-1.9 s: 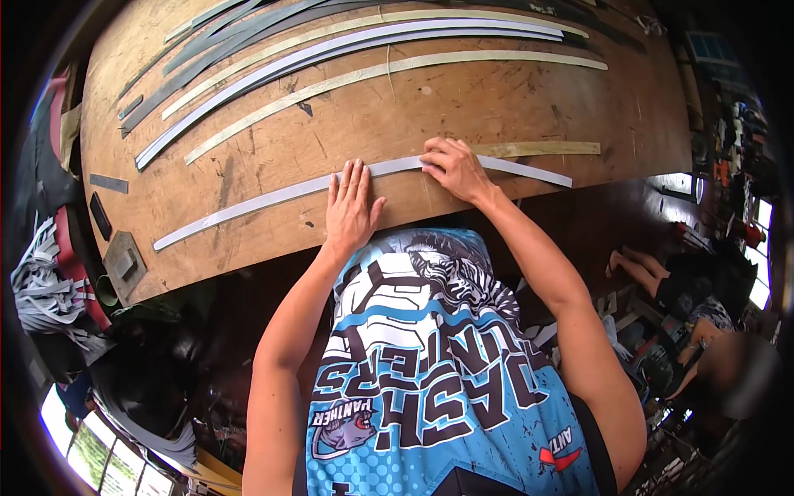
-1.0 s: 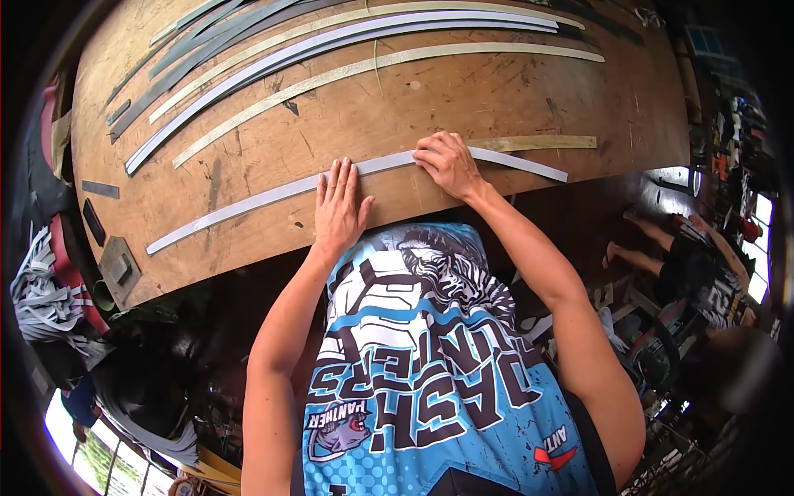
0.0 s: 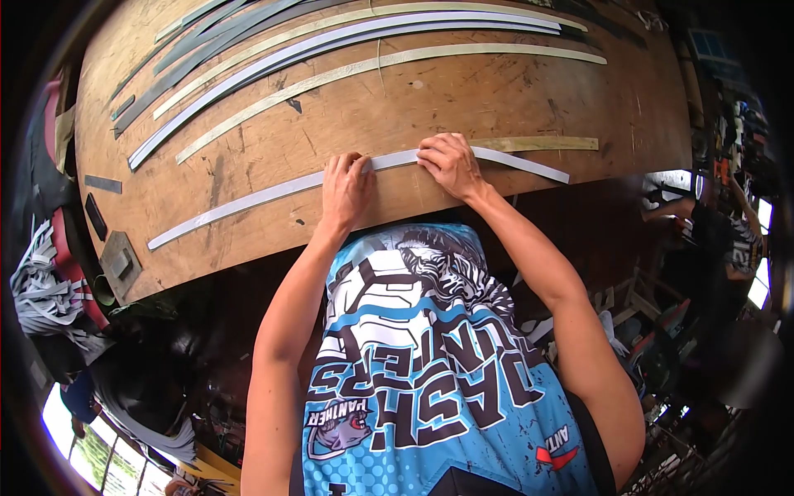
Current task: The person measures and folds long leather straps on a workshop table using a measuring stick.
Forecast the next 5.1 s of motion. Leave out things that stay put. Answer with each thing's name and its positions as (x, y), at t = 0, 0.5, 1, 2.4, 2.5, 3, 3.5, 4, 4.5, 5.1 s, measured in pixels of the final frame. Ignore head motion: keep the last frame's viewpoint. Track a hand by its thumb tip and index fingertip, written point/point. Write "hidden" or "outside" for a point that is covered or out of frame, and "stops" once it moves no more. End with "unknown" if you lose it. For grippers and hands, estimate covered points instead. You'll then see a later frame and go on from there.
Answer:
left hand: (369, 172)/(365, 157) (371, 170)/(367, 158) (378, 172)/(372, 156) (389, 176)/(387, 144) (389, 175)/(385, 143) (374, 175)/(369, 158) (373, 176)/(369, 166) (371, 176)/(368, 166) unknown
right hand: (422, 162)/(423, 155) (421, 161)/(420, 154) (419, 164)/(414, 150) (396, 176)/(392, 160) (397, 175)/(395, 160) (408, 169)/(408, 155) (413, 171)/(412, 162) stops

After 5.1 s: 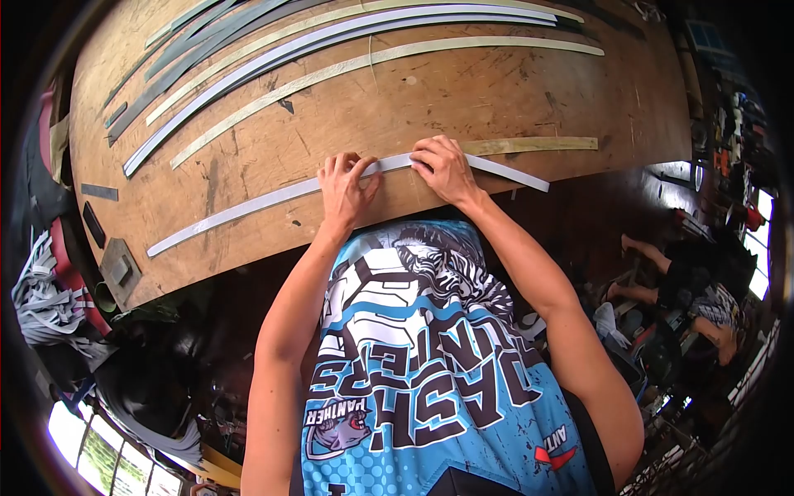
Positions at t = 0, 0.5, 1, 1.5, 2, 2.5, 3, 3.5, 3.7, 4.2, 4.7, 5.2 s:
white strap: (372, 167) (373, 166) (382, 166) (385, 164) (386, 163) (386, 163) (386, 164) (386, 163) (386, 165) (389, 165) (382, 162) (377, 162)
left hand: (376, 176)/(373, 160) (382, 173)/(381, 161) (386, 169)/(385, 156) (398, 168)/(396, 160) (401, 171)/(401, 157) (403, 171)/(401, 156) (402, 171)/(400, 156) (409, 175)/(411, 154) (433, 183)/(434, 152) (433, 171)/(432, 153) (428, 158)/(430, 145) (429, 158)/(425, 143)
right hand: (416, 166)/(416, 159) (415, 166)/(414, 159) (439, 163)/(438, 152) (441, 165)/(443, 156) (446, 163)/(447, 156) (447, 163)/(449, 158) (448, 162)/(449, 156) (448, 162)/(448, 157) (447, 162)/(446, 155) (490, 161)/(489, 152) (481, 150)/(482, 140) (491, 152)/(491, 142)

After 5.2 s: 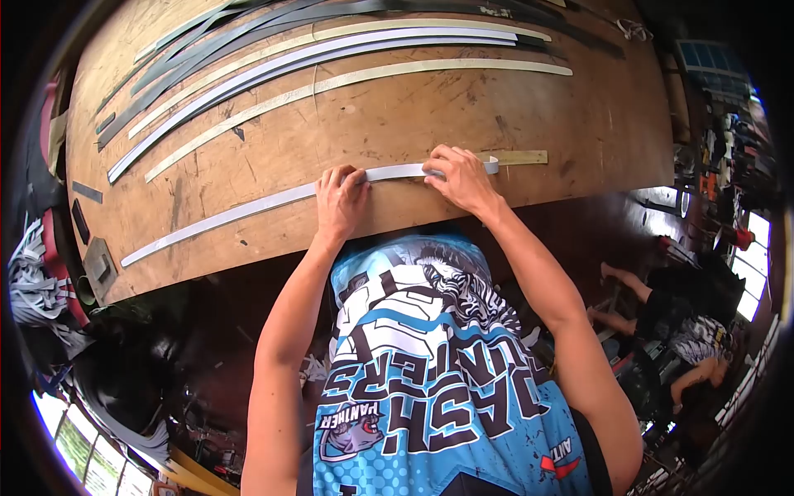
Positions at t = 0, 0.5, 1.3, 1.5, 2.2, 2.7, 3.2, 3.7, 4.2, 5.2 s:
right hand: (427, 180)/(428, 170) (453, 186)/(463, 168) (467, 179)/(465, 175) (465, 184)/(458, 176) (430, 176)/(432, 171) (409, 179)/(413, 168) (417, 179)/(419, 171) stops

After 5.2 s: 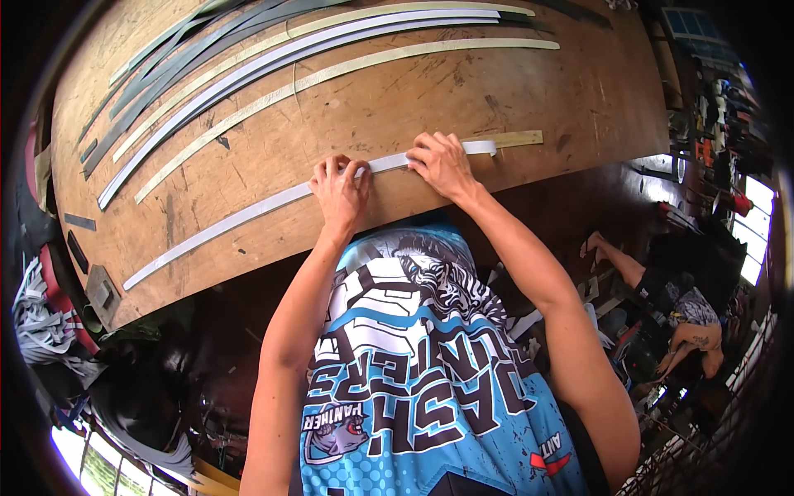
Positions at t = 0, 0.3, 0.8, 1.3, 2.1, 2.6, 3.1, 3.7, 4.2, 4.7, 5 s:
white strap: (303, 190) (305, 189) (312, 186) (315, 184) (318, 184) (317, 185) (318, 184) (324, 182) (335, 178) stops
left hand: (365, 172)/(364, 165) (393, 173)/(399, 164) (404, 165)/(401, 158) (403, 166)/(401, 157) (414, 163)/(411, 151) (415, 163)/(413, 153) (414, 162)/(412, 152) (455, 177)/(456, 148) (463, 154)/(462, 142) (469, 151)/(469, 143) (472, 152)/(474, 140)
right hand: (410, 165)/(412, 158) (414, 165)/(415, 155) (462, 158)/(464, 143) (472, 155)/(471, 144) (473, 152)/(471, 139) (469, 152)/(468, 140) (468, 151)/(467, 141) (468, 152)/(466, 140) (499, 147)/(498, 137) stops

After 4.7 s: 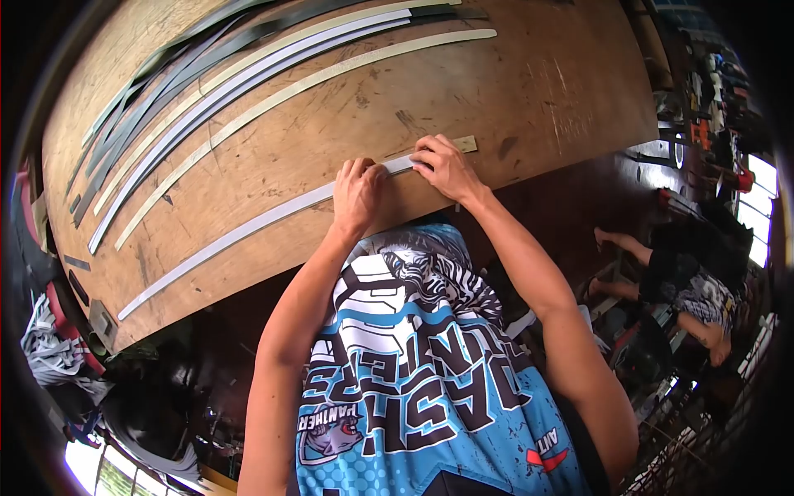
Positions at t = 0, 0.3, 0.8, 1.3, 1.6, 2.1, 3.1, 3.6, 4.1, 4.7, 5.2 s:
left hand: (382, 178)/(382, 169) (386, 178)/(386, 165) (391, 178)/(397, 166) (395, 174)/(400, 164) (396, 173)/(399, 161) (415, 166)/(411, 156) (415, 191)/(415, 159) (427, 204)/(417, 160) (374, 215)/(347, 179) (317, 231)/(282, 204) (201, 276)/(174, 267)
right hand: (416, 167)/(415, 160) (417, 168)/(415, 161) (417, 168)/(415, 160) (426, 163)/(422, 149) (436, 161)/(439, 147) (434, 161)/(437, 150) (434, 160)/(438, 154) (446, 175)/(436, 154) (400, 194)/(409, 157) (343, 211)/(342, 176) (349, 204)/(349, 173)

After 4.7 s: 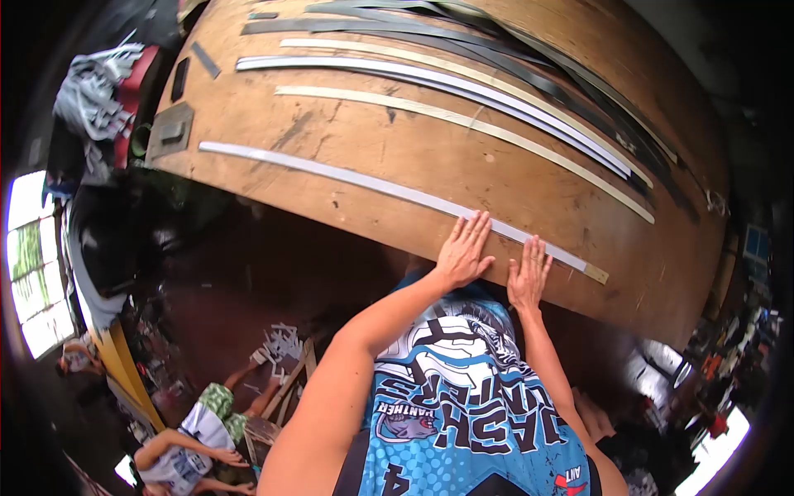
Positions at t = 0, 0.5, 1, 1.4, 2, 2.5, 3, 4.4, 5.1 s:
white strap: (416, 196) (416, 196) (416, 196) (416, 196) (382, 195) (378, 198) (392, 191) (444, 98) (444, 98)
tan leather strap with square end: (595, 273) (595, 273) (595, 273) (595, 273) (594, 265) (590, 256) (598, 250) (641, 182) (641, 182)
cream leather strap with rounded tip: (473, 124) (473, 124) (473, 124) (473, 124) (473, 124) (473, 124) (473, 124) (467, 147) (471, 170)
left hand: (490, 258)/(484, 218) (349, 198)/(329, 165) (244, 161)/(228, 144) (222, 155)/(208, 139) (171, 151)/(169, 150) (235, 161)/(226, 171) (217, 140)/(225, 141) (303, 122)/(309, 110) (397, 33)/(397, 36)
right hand: (511, 259)/(529, 237) (514, 258)/(532, 238) (520, 254)/(541, 241) (536, 249)/(548, 243) (562, 244)/(557, 259) (554, 231)/(554, 243) (555, 227)/(558, 241) (555, 190)/(564, 182) (540, 92)/(536, 95)

